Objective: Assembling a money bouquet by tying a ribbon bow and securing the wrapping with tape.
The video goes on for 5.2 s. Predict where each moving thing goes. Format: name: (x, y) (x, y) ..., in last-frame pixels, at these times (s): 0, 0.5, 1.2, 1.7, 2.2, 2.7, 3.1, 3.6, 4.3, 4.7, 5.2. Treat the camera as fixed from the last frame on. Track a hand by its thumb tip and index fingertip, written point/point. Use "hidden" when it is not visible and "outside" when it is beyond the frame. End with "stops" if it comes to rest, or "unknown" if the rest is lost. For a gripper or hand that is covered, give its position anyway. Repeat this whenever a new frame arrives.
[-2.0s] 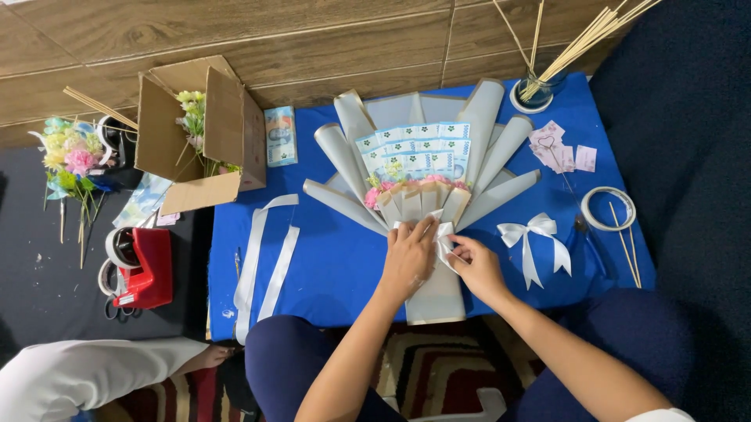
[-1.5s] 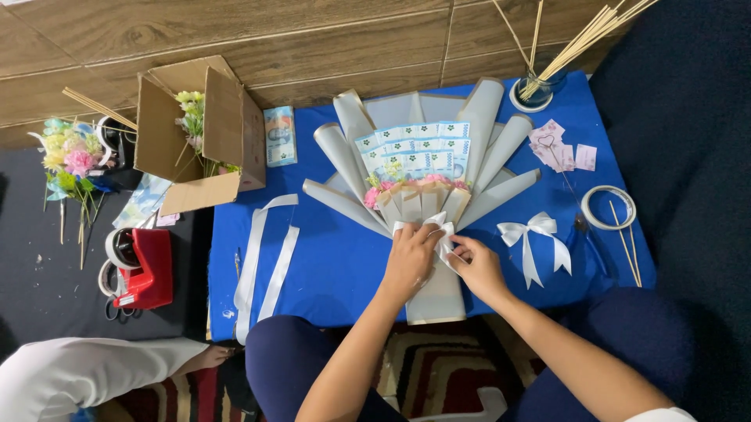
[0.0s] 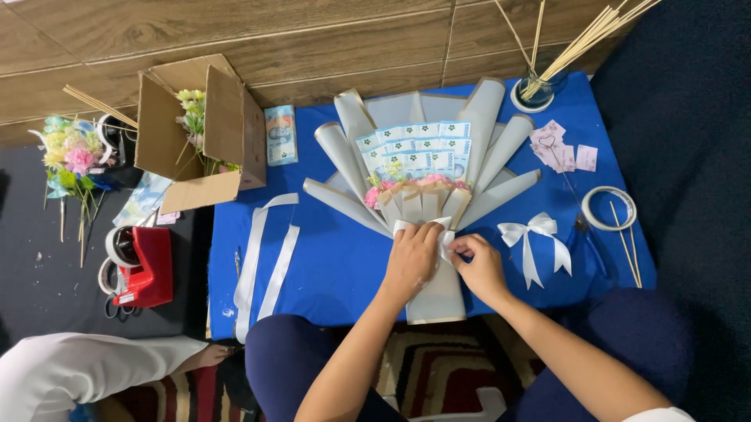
money bouquet with grey wrapping and white bow: (422, 188) (422, 187) (422, 189) (420, 191) (416, 186) (416, 150) (418, 146) (419, 140) (408, 135) (401, 138) (410, 137)
left hand: (433, 243)/(443, 230) (435, 247)/(443, 240) (422, 245)/(387, 225) (412, 253)/(392, 252) (422, 273)/(396, 251) (416, 272)/(387, 232) (420, 271)/(404, 230) (426, 267)/(407, 227) (421, 270)/(394, 222) (423, 272)/(399, 226) (428, 275)/(401, 227)
right hand: (450, 256)/(451, 249) (451, 254)/(447, 241) (447, 250)/(458, 239) (439, 247)/(449, 246) (433, 255)/(445, 238) (440, 253)/(447, 215) (449, 245)/(450, 218) (448, 246)/(449, 223) (445, 255)/(459, 214) (439, 277)/(448, 226) (431, 286)/(443, 236)

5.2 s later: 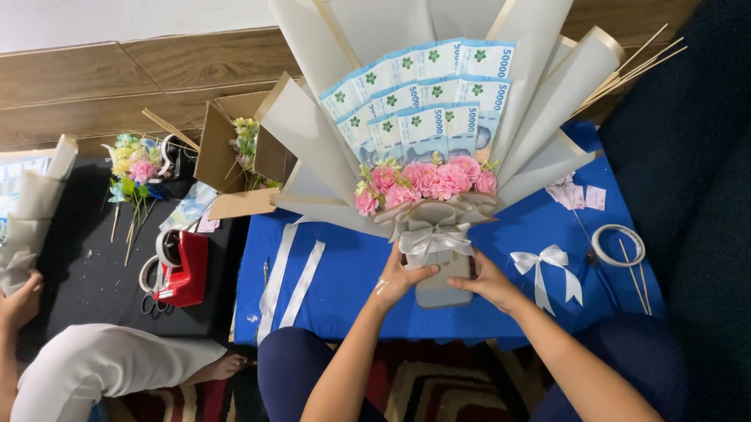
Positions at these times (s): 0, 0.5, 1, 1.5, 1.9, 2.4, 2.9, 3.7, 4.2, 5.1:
money bouquet with grey wrapping and white bow: (429, 155) (427, 151) (429, 154) (428, 158) (426, 158) (431, 158) (435, 162) (427, 155) (420, 167) (433, 180)
left hand: (441, 271)/(418, 231) (441, 272)/(415, 231) (444, 274)/(420, 231) (447, 275)/(427, 241) (446, 275)/(426, 238) (448, 274)/(429, 238) (448, 276)/(428, 238) (444, 271)/(420, 232) (441, 273)/(407, 233) (434, 296)/(410, 257)
right hand: (443, 285)/(455, 245) (441, 288)/(451, 254) (439, 290)/(446, 258) (435, 285)/(444, 254) (440, 280)/(452, 252) (532, 208)/(515, 193) (526, 217)/(516, 205) (516, 214)/(505, 196) (455, 266)/(466, 235) (451, 287)/(458, 261)

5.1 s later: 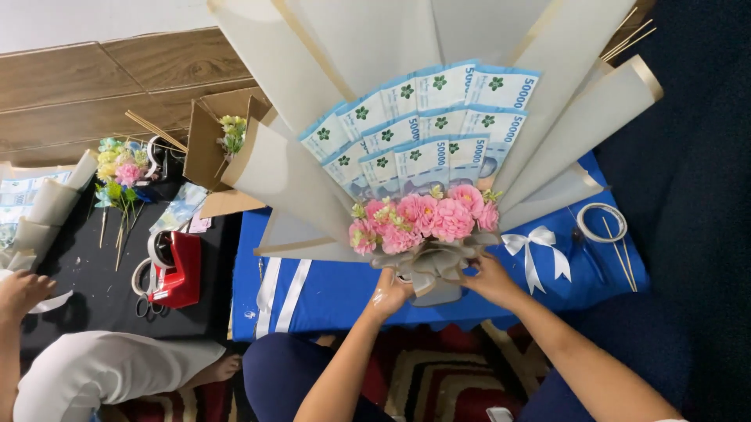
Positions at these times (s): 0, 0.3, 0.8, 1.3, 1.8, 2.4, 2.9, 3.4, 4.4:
money bouquet with grey wrapping and white bow: (425, 173) (417, 171) (432, 181) (440, 185) (447, 188) (438, 180) (414, 222) (410, 227) (405, 214)
left hand: (429, 289)/(404, 251) (427, 288)/(407, 253) (408, 297)/(398, 270) (431, 291)/(426, 271) (438, 285)/(436, 260) (447, 294)/(418, 253) (433, 287)/(409, 280) (396, 289)/(383, 293) (408, 249)/(402, 222)
right hand: (446, 280)/(452, 254) (511, 247)/(503, 262) (463, 267)/(452, 243) (440, 270)/(445, 239) (446, 254)/(445, 251) (472, 245)/(469, 238) (446, 300)/(444, 282) (442, 308)/(441, 290) (423, 241)/(414, 217)

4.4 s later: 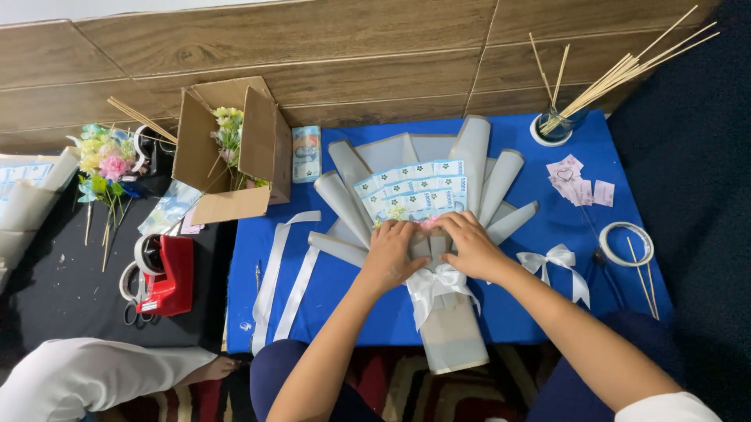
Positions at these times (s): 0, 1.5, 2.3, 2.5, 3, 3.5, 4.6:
money bouquet with grey wrapping and white bow: (422, 227) (427, 223) (425, 223) (422, 223) (423, 224) (433, 238) (436, 233)
left hand: (424, 265)/(418, 235) (435, 253)/(423, 233) (423, 241)/(420, 235) (426, 243)/(424, 241) (425, 244)/(425, 240) (399, 270)/(360, 249) (477, 328)/(431, 297)
right hand: (440, 257)/(432, 230) (454, 242)/(457, 231) (456, 243)/(452, 224) (454, 241)/(446, 222) (456, 239)/(444, 218) (497, 276)/(500, 273) (458, 333)/(462, 299)

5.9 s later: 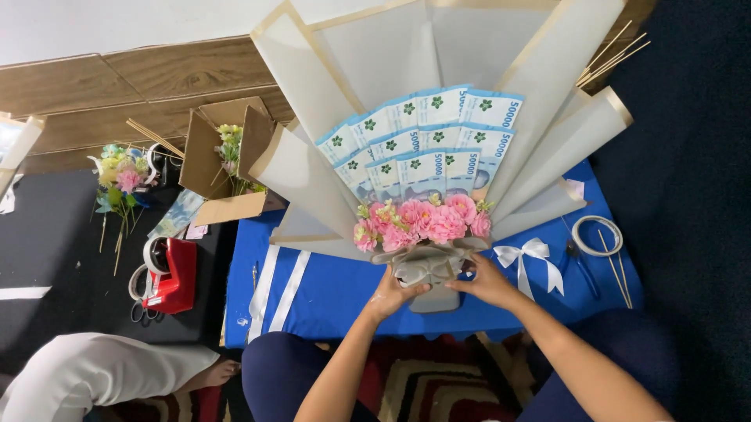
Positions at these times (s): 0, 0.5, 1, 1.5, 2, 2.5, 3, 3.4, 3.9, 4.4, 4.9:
money bouquet with grey wrapping and white bow: (425, 178) (423, 187) (423, 193) (410, 188) (427, 210) (428, 212) (425, 208) (421, 206) (422, 205) (414, 193) (404, 205)
left hand: (432, 288)/(410, 247) (427, 288)/(417, 261) (423, 292)/(420, 265) (387, 290)/(384, 262) (384, 309)/(388, 287) (386, 314)/(389, 290) (381, 313)/(386, 282) (381, 314)/(386, 290) (380, 314)/(386, 286) (394, 309)/(387, 271) (417, 290)/(389, 264)
right hand: (448, 287)/(454, 254) (448, 286)/(447, 260) (449, 295)/(448, 276) outside/(748, 149) (524, 104)/(535, 49) (503, 118)/(504, 108) (506, 95)/(530, 96) (498, 79)/(512, 80) (500, 63)/(511, 62) unknown

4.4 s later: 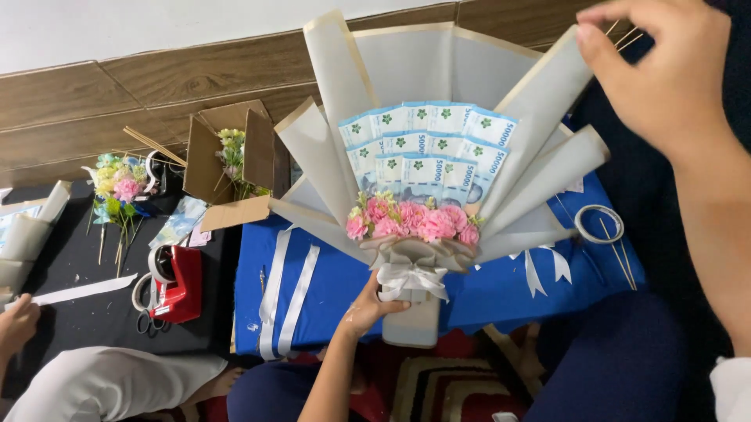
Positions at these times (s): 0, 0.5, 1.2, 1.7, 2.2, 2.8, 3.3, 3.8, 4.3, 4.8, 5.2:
money bouquet with grey wrapping and white bow: (420, 188) (410, 201) (421, 218) stops
long white ribbon strip: (272, 286) (272, 286) (272, 286) (272, 286) (271, 285) (297, 252) (311, 214) (252, 284) (269, 301) (285, 265) (284, 256)
left hand: (408, 303)/(398, 267) (429, 284)/(398, 260) (432, 281)/(409, 280) (323, 280)/(303, 276) (297, 275)/(296, 270) (308, 231)/(303, 229) (301, 224)/(303, 220) (247, 262)/(234, 246) (277, 263)/(272, 262) (279, 243)/(272, 241) (277, 247)/(271, 240)

